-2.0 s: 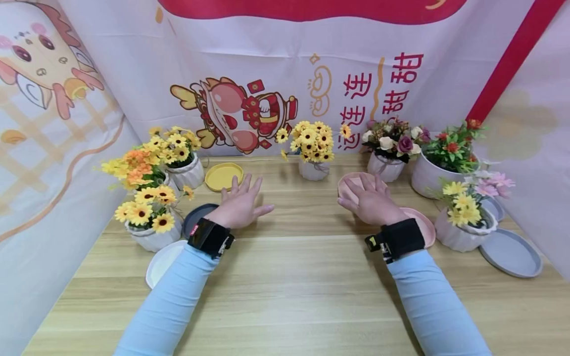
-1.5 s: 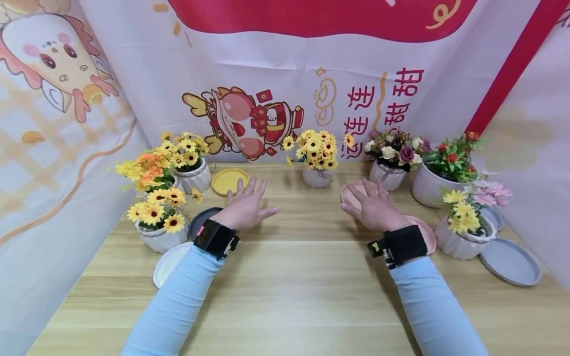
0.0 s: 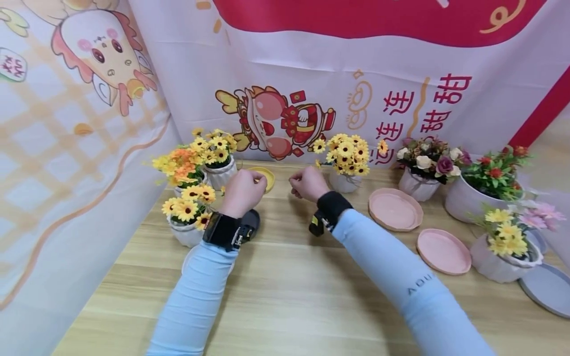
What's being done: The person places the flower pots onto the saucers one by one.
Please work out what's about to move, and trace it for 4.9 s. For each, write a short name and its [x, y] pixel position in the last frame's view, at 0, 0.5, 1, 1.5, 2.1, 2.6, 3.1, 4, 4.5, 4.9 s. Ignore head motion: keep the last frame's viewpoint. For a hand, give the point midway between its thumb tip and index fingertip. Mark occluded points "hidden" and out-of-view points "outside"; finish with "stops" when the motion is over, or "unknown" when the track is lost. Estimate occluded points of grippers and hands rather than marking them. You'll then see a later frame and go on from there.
yellow saucer: [262, 179] [262, 179] [263, 176] [294, 181] [305, 185] stops
small white pot of yellow daisies: [346, 162] [346, 162] [346, 162] [346, 162] [346, 162] [346, 162] [346, 162] [345, 160] [311, 155] [301, 164]
left hand: [260, 183] [255, 185] [257, 181] [271, 179] [284, 190] stops
right hand: [286, 182] [270, 177] [275, 176] [304, 182] [313, 187] [331, 187] [369, 165] [356, 165] [324, 159] [312, 165]

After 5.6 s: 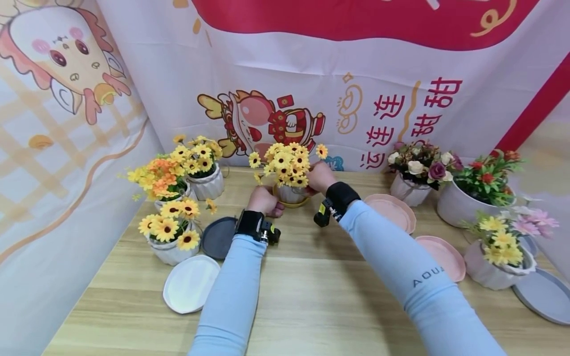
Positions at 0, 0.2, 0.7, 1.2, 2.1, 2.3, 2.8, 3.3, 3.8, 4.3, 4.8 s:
large pink saucer: [394, 211] [394, 211] [394, 211] [394, 211] [402, 229] [399, 226] [389, 215] [367, 193] [357, 195] [354, 200] [354, 200]
left hand: [275, 194] [274, 194] [275, 194] [276, 196] [281, 201] [298, 207] [327, 206] [325, 201] stops
right hand: [301, 172] [302, 172] [357, 172] [406, 208] [406, 216] [406, 217] [401, 211] [376, 196] [365, 201] [374, 188] [503, 129]

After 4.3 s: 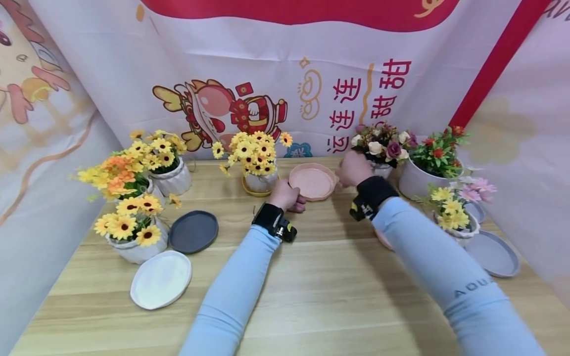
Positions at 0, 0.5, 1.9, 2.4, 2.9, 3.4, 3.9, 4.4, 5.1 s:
large white pot of red flowers: [430, 165] [430, 165] hidden hidden [447, 94] [377, 104] [325, 134] [313, 157] [314, 159]
right hand: [338, 172] [446, 108] unknown

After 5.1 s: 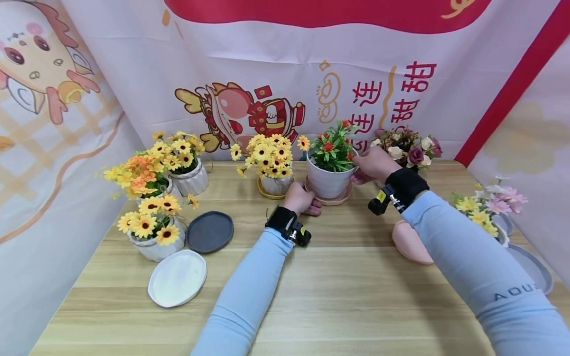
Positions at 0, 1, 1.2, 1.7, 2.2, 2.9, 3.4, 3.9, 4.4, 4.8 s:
small pink saucer: [411, 242] [411, 242] [411, 242] [411, 242] [411, 242] [421, 242] [415, 239] [397, 214] [390, 202] [390, 205]
left hand: [311, 192] [311, 191] [311, 192] [312, 191] [313, 191] [309, 200] [338, 222] [350, 221] [367, 208] [367, 205]
right hand: [348, 161] [349, 160] [352, 159] [379, 172] [412, 231] [438, 248] [430, 248] [408, 223] [401, 208] [403, 200]

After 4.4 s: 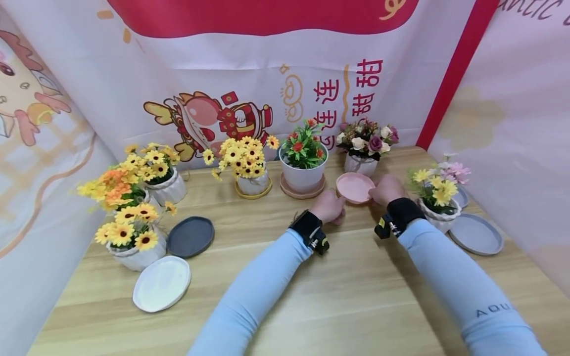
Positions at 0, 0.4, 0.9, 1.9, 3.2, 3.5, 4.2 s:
white pot of cream and purple roses: [364, 148] [364, 148] [364, 147] [374, 138] [361, 161] stops
left hand: [338, 197] [338, 195] [338, 194] [339, 188] [344, 187] [341, 192] [270, 215]
right hand: [368, 194] [369, 186] [367, 154] [376, 142] [366, 167] unknown

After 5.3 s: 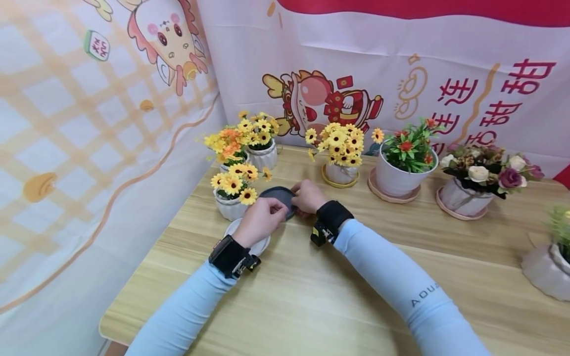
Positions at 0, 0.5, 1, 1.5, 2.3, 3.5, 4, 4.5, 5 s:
dark gray saucer: [279, 200] [293, 185] [297, 179] [297, 179] [298, 179] [302, 181] stops
ribbed white pot of yellow sunflowers: [234, 191] [234, 191] [234, 191] [234, 191] [234, 192] [247, 184] [283, 156] [292, 153] [297, 153]
left hand: [284, 211] [290, 208] [294, 211] [239, 207] [213, 191] [235, 178] [264, 166] [274, 159] [279, 158]
right hand: [290, 196] [304, 182] [308, 177] stops

